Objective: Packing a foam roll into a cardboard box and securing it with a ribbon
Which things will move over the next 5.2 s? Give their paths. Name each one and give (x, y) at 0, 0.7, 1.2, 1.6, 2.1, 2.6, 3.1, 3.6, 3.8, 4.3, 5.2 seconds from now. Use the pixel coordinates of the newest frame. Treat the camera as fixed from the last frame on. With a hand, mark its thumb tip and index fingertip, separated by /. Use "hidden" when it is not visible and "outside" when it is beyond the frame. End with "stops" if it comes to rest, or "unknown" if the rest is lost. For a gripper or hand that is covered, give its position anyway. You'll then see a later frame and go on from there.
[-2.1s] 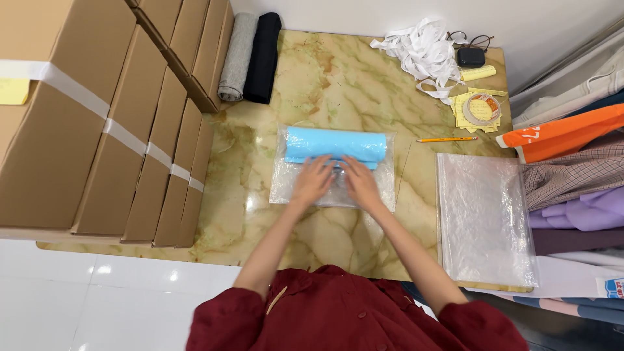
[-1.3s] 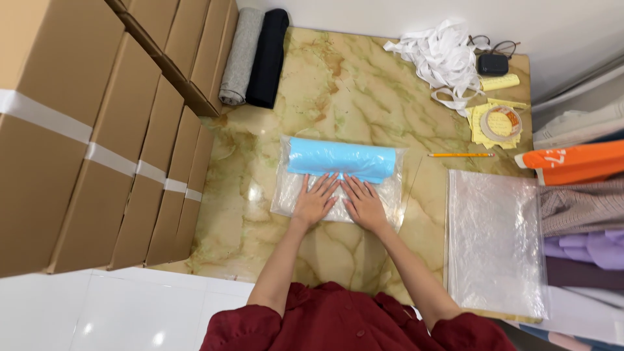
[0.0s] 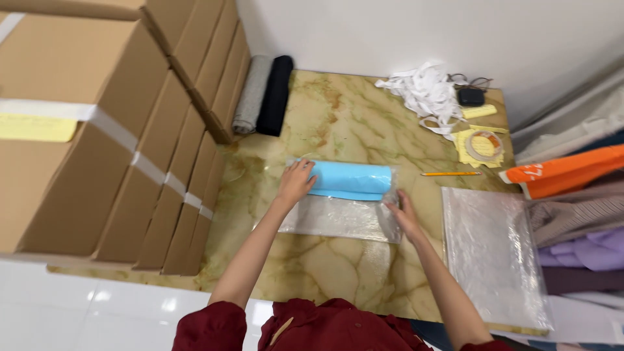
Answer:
blue foam roll in clear plastic bag: (343, 188) (336, 178) (327, 196) (255, 208) (227, 212) (221, 217) stops
brown cardboard box: (156, 15) (156, 15) (156, 15) (156, 15) (156, 15) (156, 15) (156, 15) (156, 15) (156, 15) (156, 15) (306, 6)
left hand: (316, 178)/(315, 165) (351, 180)/(346, 152) (342, 190)/(324, 172) (260, 193)/(233, 190) (248, 171)/(235, 167) (280, 169)/(281, 167) (239, 171)/(239, 165) (105, 79)/(107, 64) (86, 70)/(97, 54) (21, 64)/(47, 42) (217, 105)/(233, 109)
right hand: (385, 201)/(399, 187) (410, 190)/(413, 187) (414, 189)/(416, 186) (383, 171)/(383, 165) (367, 154)/(367, 149) (342, 175)/(337, 186) (288, 158)/(281, 163) (183, 44)/(180, 58) (187, 40)/(185, 59) outside/(165, 38) (374, 118)/(364, 116)

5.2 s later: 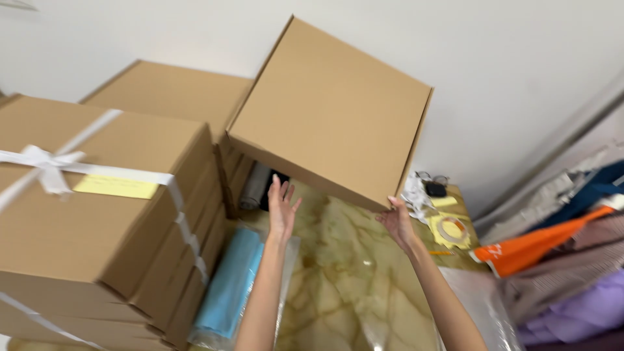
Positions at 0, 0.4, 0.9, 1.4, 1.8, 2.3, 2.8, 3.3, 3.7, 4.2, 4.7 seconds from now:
blue foam roll in clear plastic bag: (235, 288) (235, 288) (235, 288) (235, 288) (235, 288) (235, 288) (235, 288) (235, 288) (235, 288) (257, 283) (258, 283)
brown cardboard box: (331, 115) (353, 200) (321, 223) (346, 241) (349, 236) (361, 229) (365, 224) (390, 224) (374, 210) stops
yellow pencil: (441, 253) (441, 253) (441, 253) (430, 253) (451, 259) (464, 254) stops
left hand: (277, 177)/(276, 183) (305, 232)/(298, 240) (311, 258)/(279, 267) (317, 267)/(291, 280) (320, 265)/(299, 282) (335, 247)/(318, 276) (328, 238)/(318, 241) (360, 106)/(346, 116) (325, 140)/(329, 143) (264, 261)/(242, 253) (258, 264)/(231, 259)
right hand: (391, 196)/(380, 195) (423, 262)/(410, 262) (397, 268)/(385, 274) (403, 258)/(404, 243) (422, 258)/(429, 250) (429, 246)/(422, 249) (435, 236)/(429, 240) (465, 178)/(457, 175) (455, 183)/(448, 179) (406, 231)/(399, 229) (371, 245)/(382, 259)

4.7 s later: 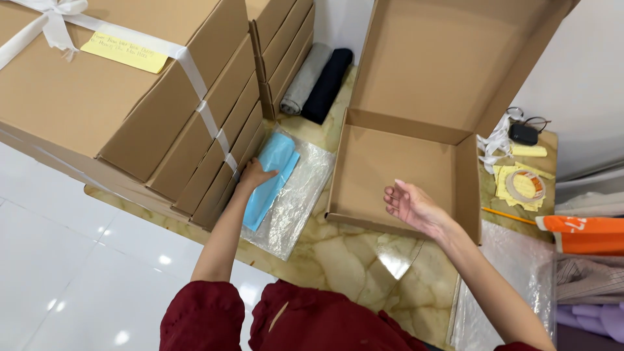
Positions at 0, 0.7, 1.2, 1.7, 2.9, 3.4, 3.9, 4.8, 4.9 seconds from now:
blue foam roll in clear plastic bag: (274, 187) (281, 160) (373, 173) (401, 169) (398, 154) hidden hidden hidden hidden
brown cardboard box: (409, 146) (409, 146) (409, 146) (409, 146) (406, 149) (400, 175) (408, 187) (395, 190) (394, 192)
left hand: (279, 169)/(256, 159) (299, 148)/(282, 144) (392, 170)/(376, 151) (405, 180)/(420, 149) (347, 117)/(347, 113) (323, 160)/(327, 162) (326, 167)/(325, 156) (326, 196)/(301, 203) (326, 197)/(300, 203)
right hand: (397, 179)/(406, 196) (357, 163)/(352, 168) (429, 168)/(396, 165) (409, 197)/(405, 197) (454, 210)/(463, 200) (491, 218)/(472, 211) (494, 222)/(484, 204) (438, 235)/(449, 244) (438, 236)/(449, 245)

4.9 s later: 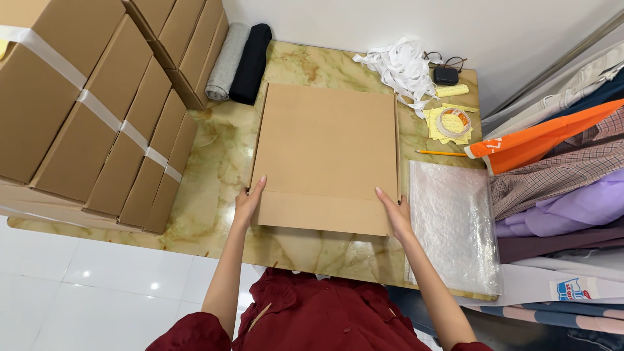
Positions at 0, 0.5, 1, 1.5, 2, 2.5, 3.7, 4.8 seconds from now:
brown cardboard box: (328, 156) (328, 157) (328, 148) (324, 145) (317, 140) stops
white ribbon: hidden hidden hidden hidden hidden hidden (383, 103) (383, 78)
left hand: (265, 175)/(247, 189) (265, 178)/(249, 192) (264, 182)/(251, 194) (270, 175)/(244, 166) (324, 140)/(316, 129) (331, 122)/(325, 111) (389, 91)/(389, 98) (380, 71)/(381, 79)
right hand: (377, 188)/(394, 195) (378, 192)/(400, 198) (310, 206)/(292, 170) (364, 156)/(374, 142) (390, 151)/(388, 149) (394, 104)/(390, 93) (398, 90)/(388, 99) (395, 43)/(390, 40)

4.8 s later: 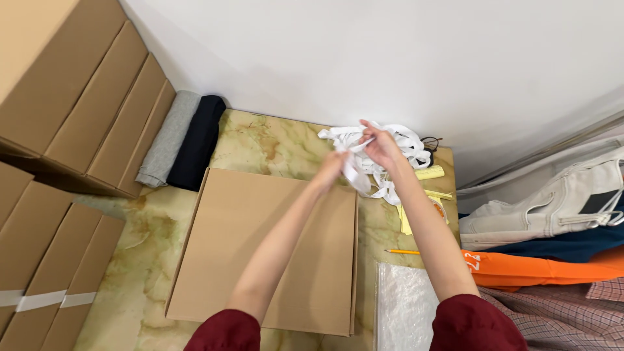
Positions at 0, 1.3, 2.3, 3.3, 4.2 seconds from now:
white ribbon: (355, 161) (239, 274) outside outside outside
left hand: (351, 153)/(352, 159) (185, 277)/(190, 273) outside outside outside
right hand: (366, 127)/(361, 120) (312, 218)/(306, 216) outside outside outside

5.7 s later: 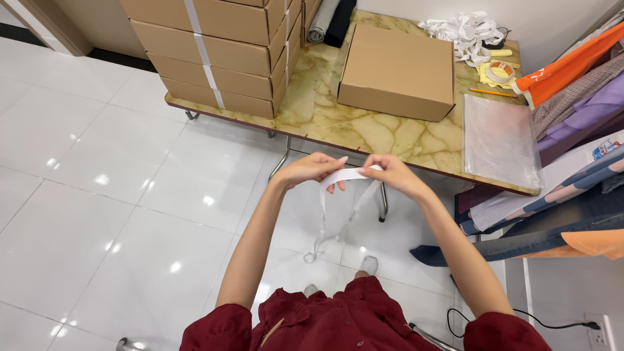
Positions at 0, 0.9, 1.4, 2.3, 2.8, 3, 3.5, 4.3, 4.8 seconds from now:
white ribbon: (346, 174) (350, 147) (324, 162) (354, 160) (396, 134) (405, 113) (402, 87) (388, 70) (386, 74)
left hand: (346, 159)/(349, 179) (293, 139)/(291, 131) (314, 164)/(310, 163) (308, 154)/(301, 167) (340, 114)/(334, 126) (347, 96)/(341, 107) (344, 75)/(336, 80) (341, 52)/(337, 55) (339, 57)/(336, 62)
right hand: (359, 171)/(361, 172) (416, 147)/(419, 147) (348, 160)/(341, 169) (404, 155)/(418, 167) (461, 144)/(477, 157) (467, 120)/(482, 132) (459, 92)/(474, 100) (444, 80)/(446, 82) (440, 83)/(441, 88)

